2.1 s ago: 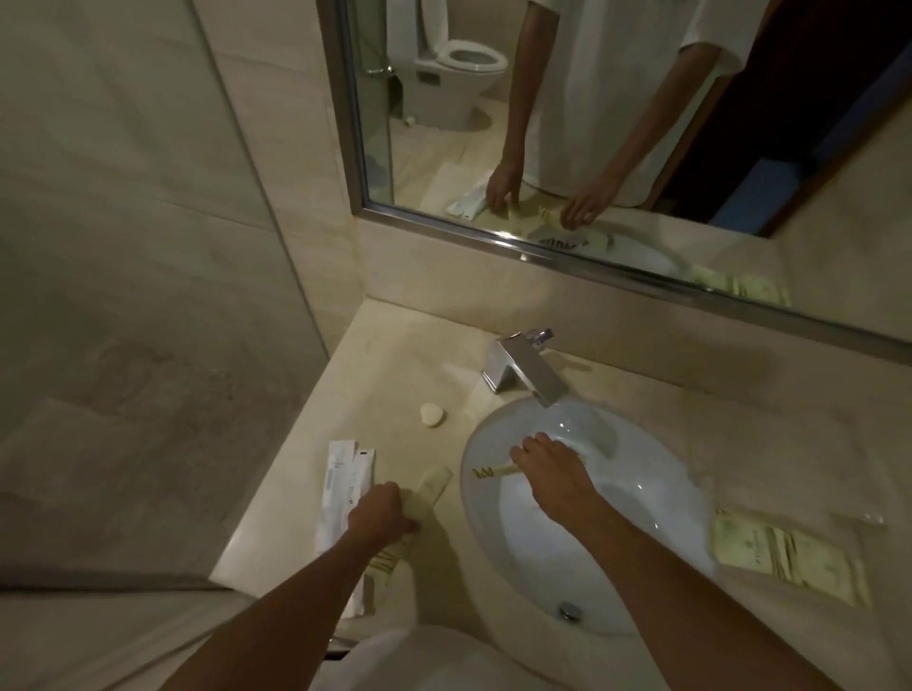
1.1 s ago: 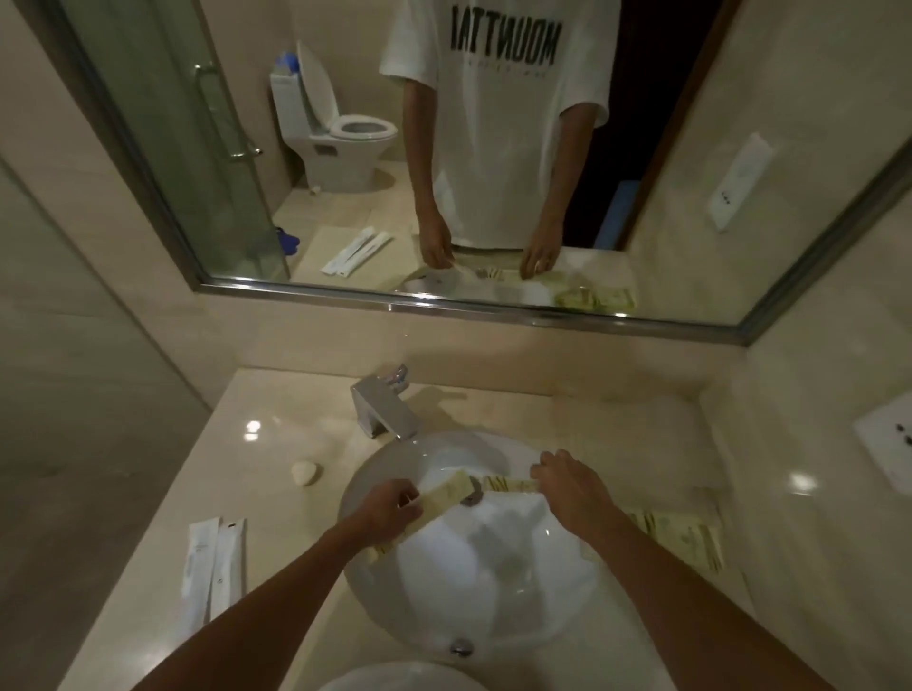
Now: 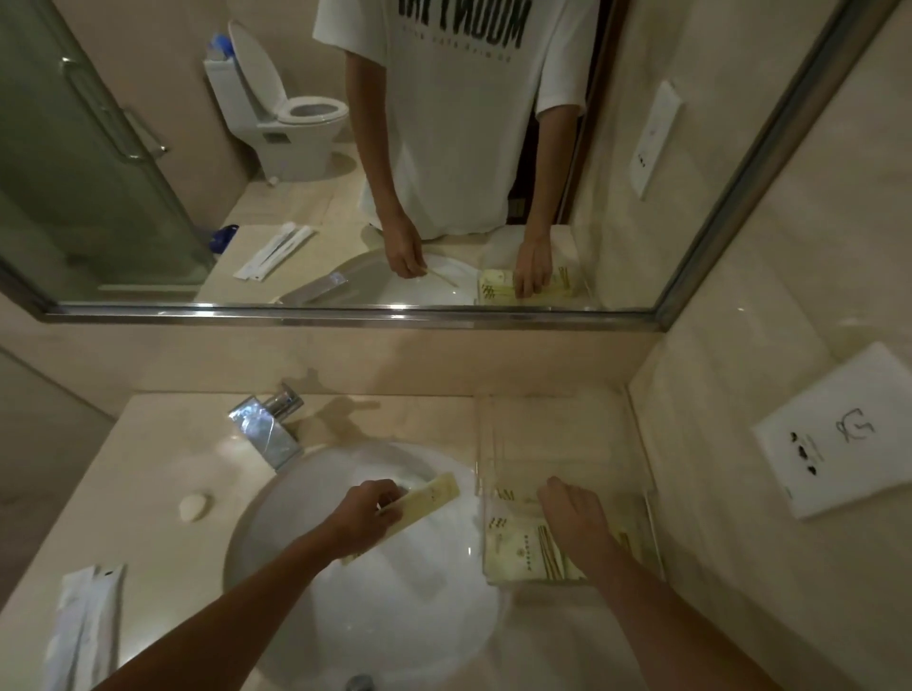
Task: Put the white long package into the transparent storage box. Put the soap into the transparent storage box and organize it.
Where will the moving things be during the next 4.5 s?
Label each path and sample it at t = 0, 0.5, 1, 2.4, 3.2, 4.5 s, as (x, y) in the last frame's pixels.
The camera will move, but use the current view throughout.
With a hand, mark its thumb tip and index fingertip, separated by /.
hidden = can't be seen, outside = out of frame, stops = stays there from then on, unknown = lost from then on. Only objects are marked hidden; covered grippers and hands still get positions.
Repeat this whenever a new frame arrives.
long yellow packet: (542, 500) (537, 517) (540, 528) hidden hidden hidden
long yellow packet: (403, 513) (405, 516) (414, 521) (565, 511) (555, 512) (550, 507)
left hand: (399, 507)/(402, 509) (401, 512)/(405, 512) (410, 517)/(408, 519) (545, 526)/(553, 504) (527, 509)/(525, 509) (107, 650)/(84, 638)
right hand: (558, 496)/(548, 522) (559, 538)/(547, 521) (553, 560)/(550, 540) (635, 511)/(634, 523) (628, 522)/(628, 531) (198, 567)/(216, 570)

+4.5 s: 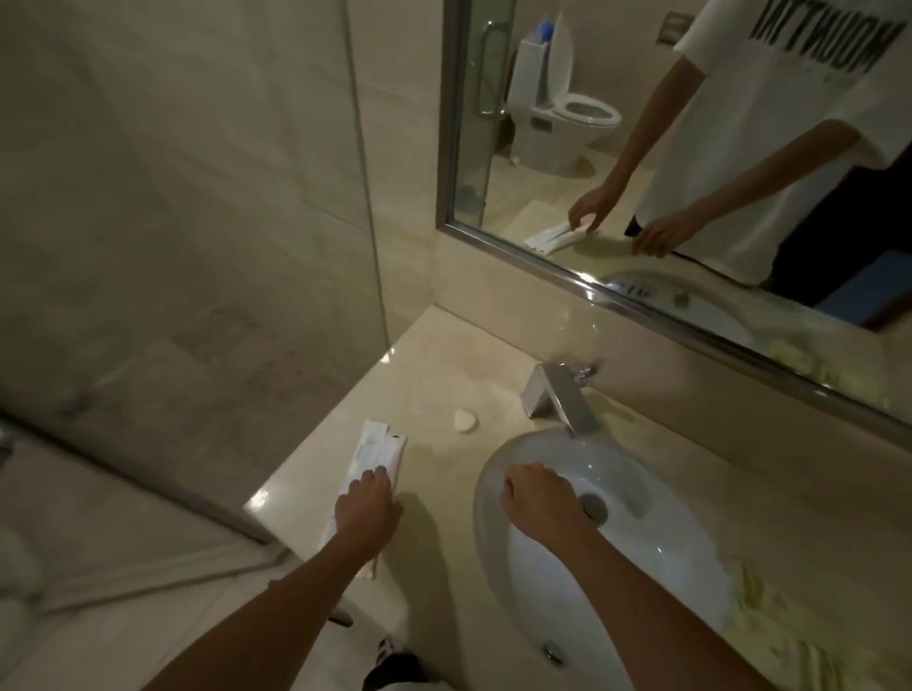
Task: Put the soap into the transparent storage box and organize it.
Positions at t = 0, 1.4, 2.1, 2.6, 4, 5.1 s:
long white package: (356, 470) (351, 491) (496, 473) (707, 591) (836, 597) (855, 599)
long white package: (380, 484) (270, 436) (411, 431) (600, 502) (729, 535) (795, 578)
left hand: (402, 497)/(384, 477) (285, 462)/(277, 463) (421, 447)/(408, 462) (578, 506)/(570, 500) (664, 536)/(682, 530) (730, 579)/(742, 574)
right hand: (508, 481)/(512, 490) (373, 505)/(345, 485) (505, 494)/(499, 471) (710, 627)/(707, 609) (833, 650)/(840, 624) (863, 641)/(877, 672)

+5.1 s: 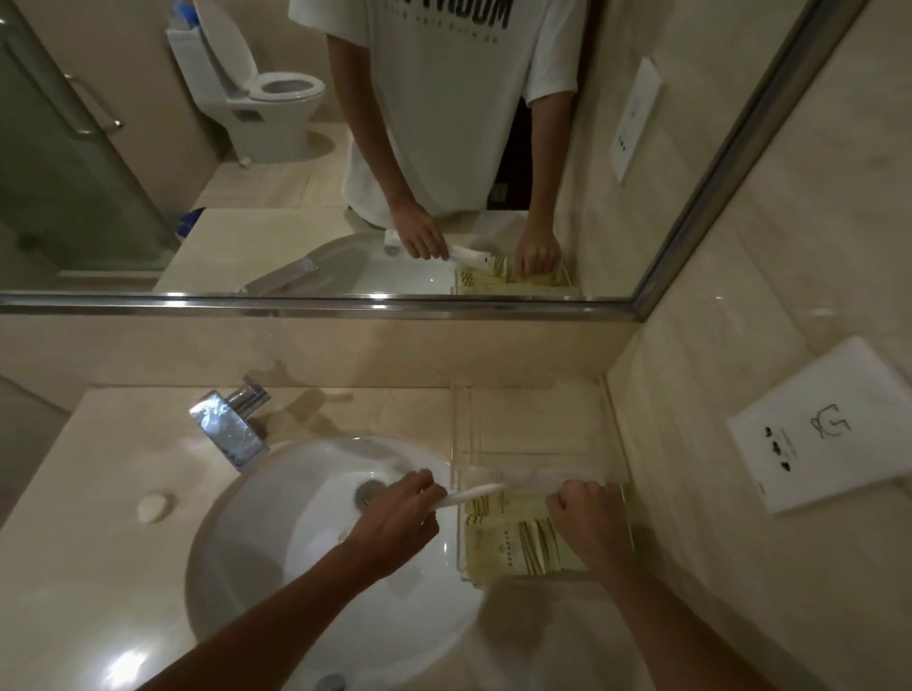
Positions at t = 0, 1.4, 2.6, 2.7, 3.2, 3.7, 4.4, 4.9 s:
long white package: (439, 503) (538, 488) (542, 482) (540, 479) (539, 480) (531, 481) stops
left hand: (432, 519)/(440, 508) (514, 518)/(536, 502) (514, 516)/(524, 500) (505, 523)/(520, 503) (502, 495)/(515, 474) (371, 489)/(371, 477) (86, 603)/(77, 599) (24, 604)/(14, 604)
right hand: (558, 498)/(568, 519) (606, 497)/(619, 519) (603, 501)/(615, 525) (601, 497)/(614, 521) (591, 489)/(607, 516) (472, 480)/(478, 486) (184, 527)/(186, 527) (151, 524)/(133, 504)

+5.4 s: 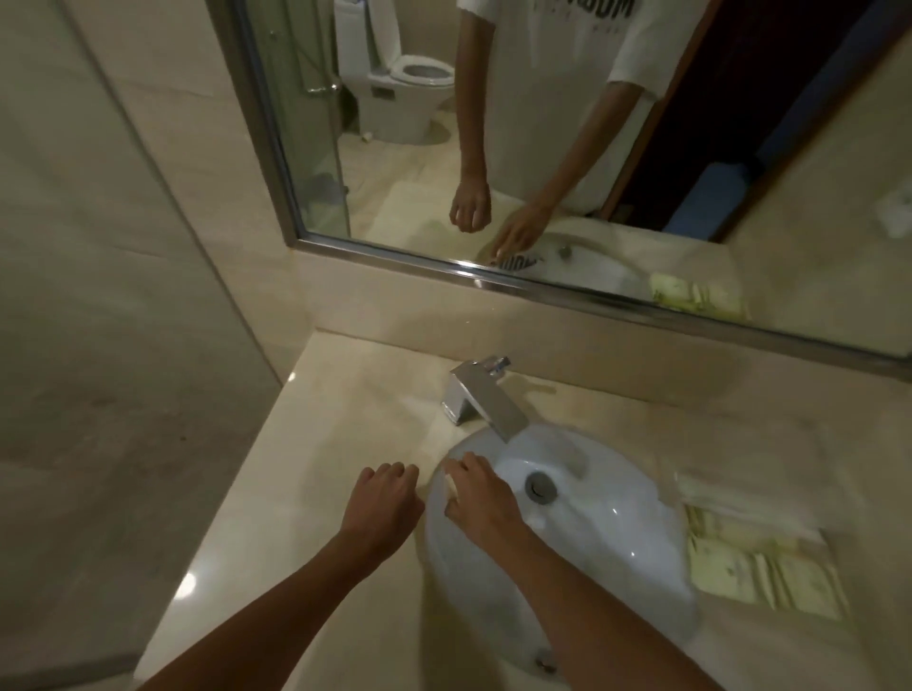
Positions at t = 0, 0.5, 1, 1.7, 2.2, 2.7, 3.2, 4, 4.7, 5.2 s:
small round soap: (450, 479) (683, 530) (837, 550) (822, 552) (821, 554) (829, 559) stops
left hand: (409, 503)/(406, 501) (617, 523)/(616, 518) (710, 536)/(704, 525) (705, 526)/(701, 523) (714, 531)/(709, 529) (733, 589)/(736, 556) (728, 607)/(751, 563) (758, 589)/(756, 539) (752, 563)/(718, 521) (747, 590)/(731, 537)
right hand: (450, 493)/(448, 464) (685, 549)/(684, 509) (834, 559)/(847, 543) (819, 549)/(834, 545) (823, 564)/(828, 545) (791, 570)/(793, 557) (783, 587)/(780, 559) (813, 581)/(810, 542) (787, 563)/(795, 533) (791, 569)/(795, 541)

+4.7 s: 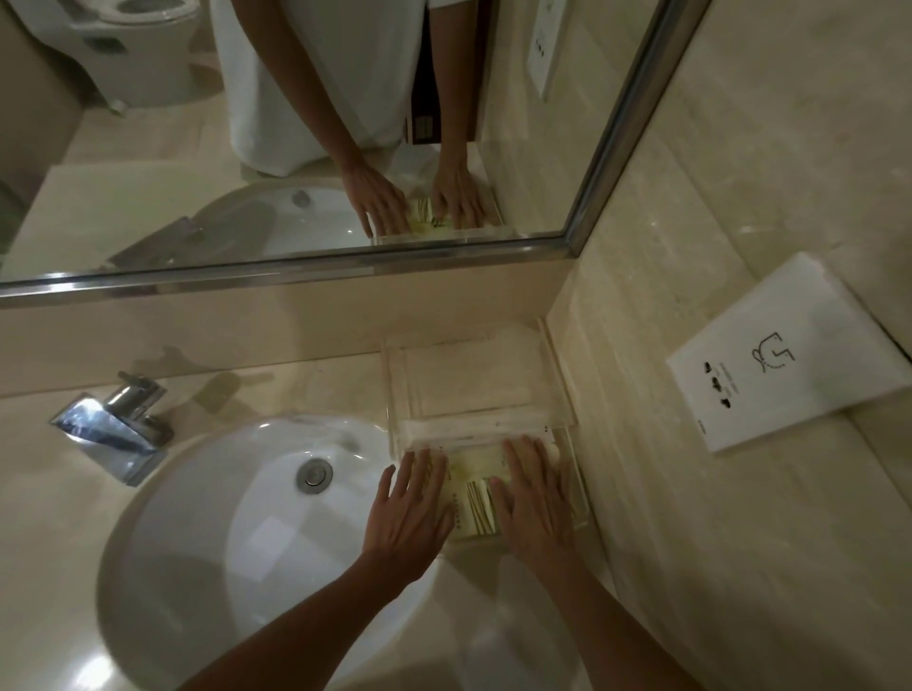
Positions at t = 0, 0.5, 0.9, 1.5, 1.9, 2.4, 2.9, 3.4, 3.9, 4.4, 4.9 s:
left hand: (449, 499)/(433, 461) (452, 527)/(442, 474) (460, 539)/(455, 482) (463, 533)/(465, 489) (462, 539)/(458, 495) (456, 537)/(456, 496) (452, 548)/(460, 497) (454, 546)/(457, 494) (449, 537)/(457, 495) (459, 556)/(465, 488) (435, 585)/(459, 523)
right hand: (496, 479)/(510, 442) (497, 486)/(510, 450) (501, 508)/(511, 462) (500, 513)/(515, 468) (493, 508)/(526, 482) (494, 507)/(529, 487) (491, 506)/(530, 484) (482, 501)/(522, 477) (488, 507)/(529, 484) (500, 523)/(523, 483) (526, 552)/(518, 518)

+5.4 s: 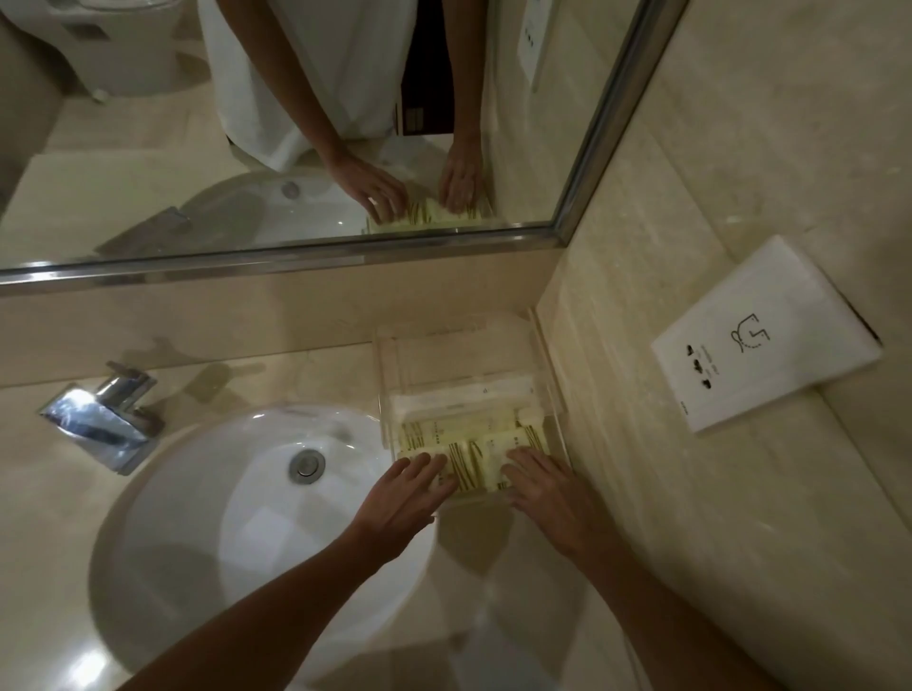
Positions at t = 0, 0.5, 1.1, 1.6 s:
transparent storage box drawer: (475, 447) (471, 413) (465, 382) (461, 383)
left hand: (422, 537)/(446, 484) (407, 493)/(434, 453) (391, 456)/(423, 417) (388, 440)/(399, 422)
right hand: (514, 510)/(506, 477) (510, 465)/(498, 438) (502, 436)/(498, 402) (485, 417)/(479, 406)

